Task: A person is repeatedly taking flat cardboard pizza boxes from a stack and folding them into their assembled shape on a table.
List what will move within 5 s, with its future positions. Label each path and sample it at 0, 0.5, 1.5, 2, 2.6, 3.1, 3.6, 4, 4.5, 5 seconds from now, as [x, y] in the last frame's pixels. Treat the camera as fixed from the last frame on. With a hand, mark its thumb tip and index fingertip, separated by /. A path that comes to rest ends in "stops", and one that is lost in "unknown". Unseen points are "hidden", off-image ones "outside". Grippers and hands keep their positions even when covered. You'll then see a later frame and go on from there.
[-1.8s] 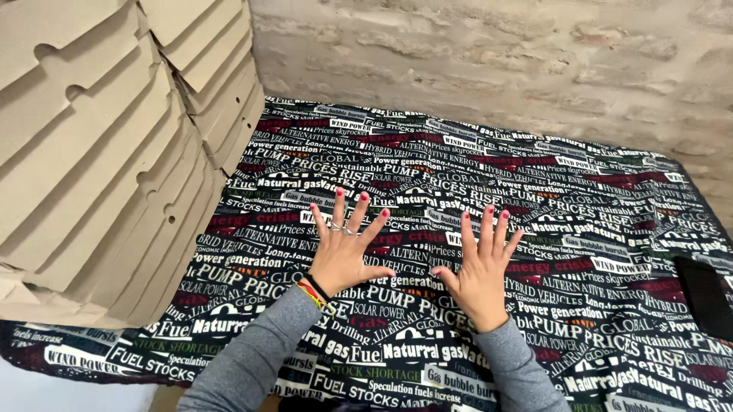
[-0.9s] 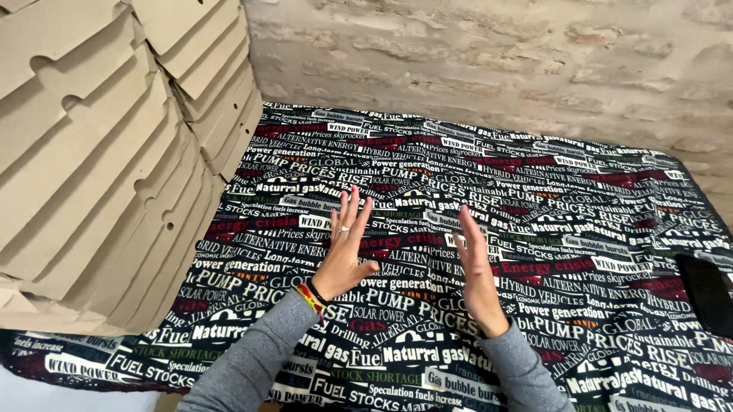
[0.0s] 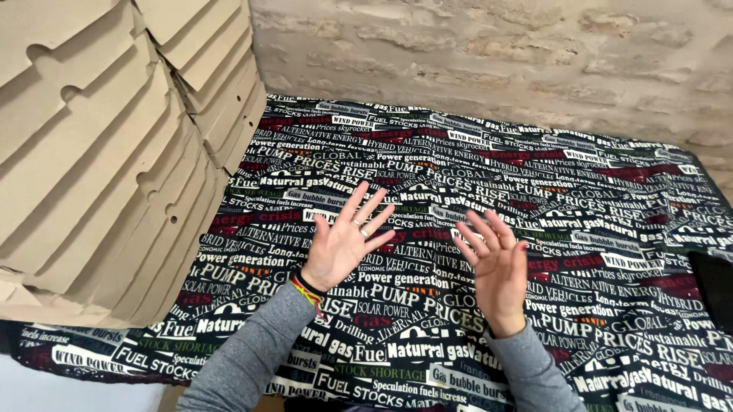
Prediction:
brown cardboard pizza box lid: [184, 17] [184, 17] [184, 17] [184, 17] [184, 17] [184, 17] [184, 17] [184, 17] [209, 2] outside
left hand: [305, 213]/[366, 182] [403, 279]/[392, 208] unknown
right hand: [535, 245]/[490, 212] [424, 281]/[458, 216] unknown

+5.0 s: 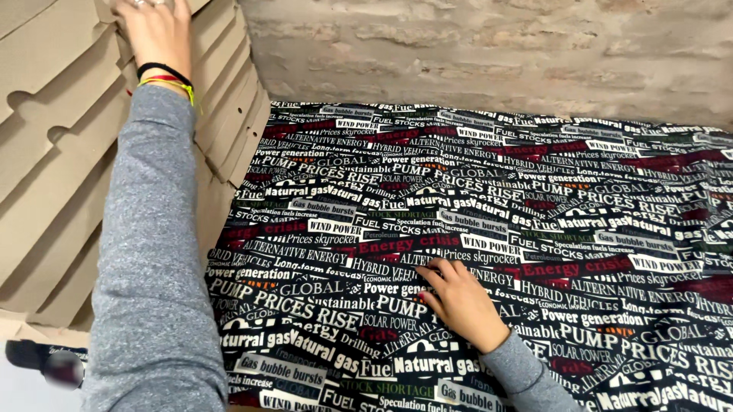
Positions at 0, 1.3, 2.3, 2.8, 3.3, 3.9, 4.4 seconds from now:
brown cardboard pizza box lid: [197, 7] [422, 258] [389, 268] [287, 114] [298, 144] [306, 171] [300, 171]
brown cardboard pizza box base: hidden [435, 259] [429, 313] [431, 260] [438, 311] [454, 316] [459, 319]
left hand: [171, 30]/outside [380, 309]/[393, 306] [340, 275]/[357, 266] [249, 179]/[238, 160] [310, 192]/[299, 188] [337, 215]/[338, 214] [348, 192]/[364, 222]
right hand: [420, 295]/[417, 269] [538, 229]/[529, 228] [534, 237]/[525, 226] [516, 272]/[524, 250] [521, 296]/[517, 280] [532, 286]/[530, 276] [541, 296]/[533, 276]

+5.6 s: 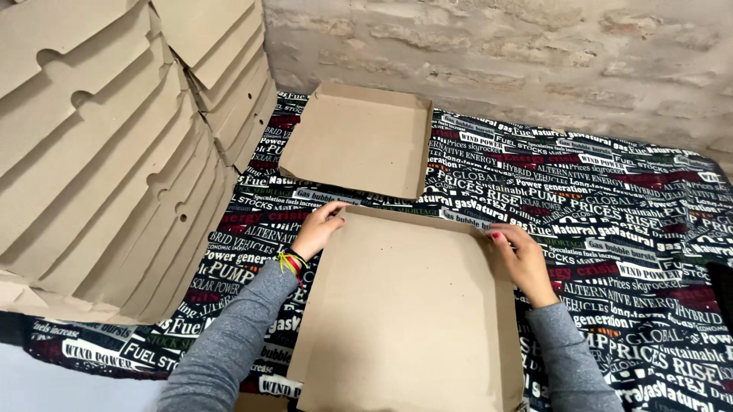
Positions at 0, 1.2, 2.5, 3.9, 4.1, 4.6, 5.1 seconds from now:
brown cardboard pizza box base: [410, 311] [410, 314] [421, 194] [533, 188] [539, 188] [511, 169] [518, 177]
left hand: [346, 222]/[352, 203] [330, 208]/[335, 205] [299, 182]/[303, 175] [345, 208]/[353, 196] [346, 210]/[354, 198] [356, 218]/[360, 202] [369, 218]/[379, 207]
right hand: [492, 233]/[487, 235] [487, 251]/[499, 215] [486, 248]/[489, 232] [559, 230]/[573, 227] [560, 227]/[577, 225] [535, 229]/[529, 228] [513, 234]/[521, 225]

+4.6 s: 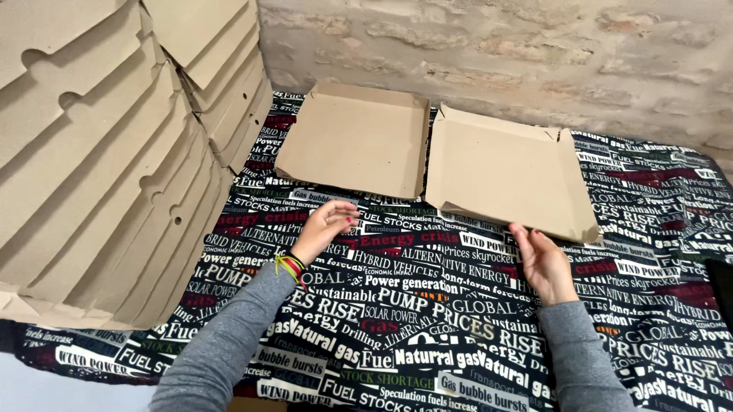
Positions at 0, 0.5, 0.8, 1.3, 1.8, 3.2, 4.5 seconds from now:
brown cardboard pizza box lid: [357, 138] [352, 151] [356, 170] [364, 275] [361, 356] [375, 351] [385, 342]
brown cardboard pizza box base: [507, 172] [519, 182] stops
left hand: [352, 222]/[356, 205] [365, 221]/[375, 210] [378, 235]/[384, 227] [416, 358]/[413, 363] [369, 234]/[371, 205] [376, 256]/[399, 232] [379, 260]/[400, 232]
right hand: [532, 231]/[526, 230] [510, 236]/[518, 228] [479, 250]/[477, 238] [468, 262]/[462, 237] [464, 299]/[460, 243] [471, 272]/[454, 233] [459, 273]/[447, 234]

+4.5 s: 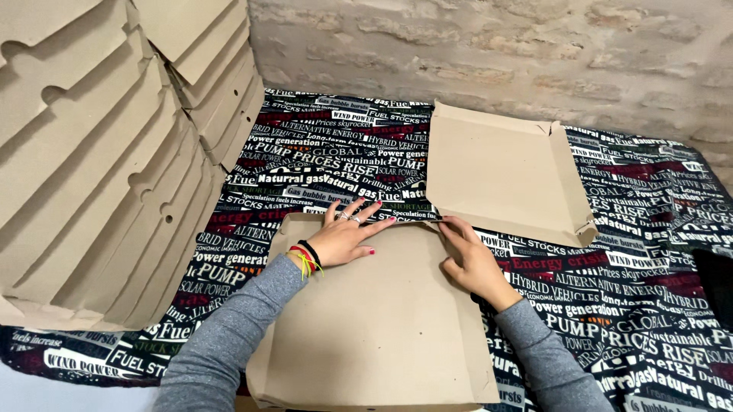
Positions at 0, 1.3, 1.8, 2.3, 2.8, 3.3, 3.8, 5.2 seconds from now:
brown cardboard pizza box lid: [369, 311] [410, 267] [410, 268] [410, 272] [411, 276] [453, 208] [454, 213] [432, 192]
left hand: [371, 251]/[391, 223] [321, 173]/[324, 172] [336, 192]/[329, 177] [319, 186]/[324, 181] [303, 172]/[314, 183] [340, 196]/[350, 186] [351, 203]/[351, 187] [309, 170]/[333, 170]
right hand: [450, 263]/[438, 224] [478, 236]/[483, 223] [475, 239]/[480, 224] [474, 241]/[477, 229] [475, 242]/[478, 227] [528, 222]/[539, 216] [527, 224]/[537, 222] [494, 234]/[501, 224]

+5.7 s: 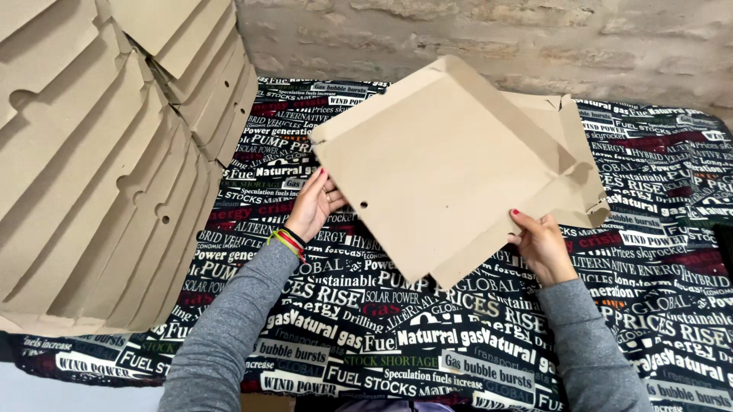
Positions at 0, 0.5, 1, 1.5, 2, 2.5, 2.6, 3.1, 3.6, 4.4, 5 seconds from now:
brown cardboard pizza box lid: [441, 172] [523, 154] [516, 149] [514, 150] [513, 148] [519, 146] [522, 145] [518, 150] stops
closed brown cardboard pizza box: [171, 23] [171, 23] [171, 23] [171, 23] [171, 23] [171, 23] [171, 23] [171, 23] outside [215, 15] [282, 60]
left hand: [325, 170]/[333, 161] [342, 182]/[351, 169] [345, 185]/[355, 174] [348, 188]/[358, 177] [349, 188]/[358, 178] [348, 189]/[358, 179] [349, 189]/[358, 179] [277, 120]/[257, 99] [187, 25]/[177, 30] [262, 69]/[265, 72] [295, 141]/[287, 132]
right hand: [514, 213]/[518, 209] [553, 205]/[559, 209] [533, 209]/[531, 217] [513, 217]/[519, 204] [503, 212]/[504, 202] [510, 211]/[507, 208] [509, 213]/[504, 210] [442, 246]/[438, 232] [442, 245]/[438, 231] [442, 244]/[437, 232] [448, 235]/[444, 221]

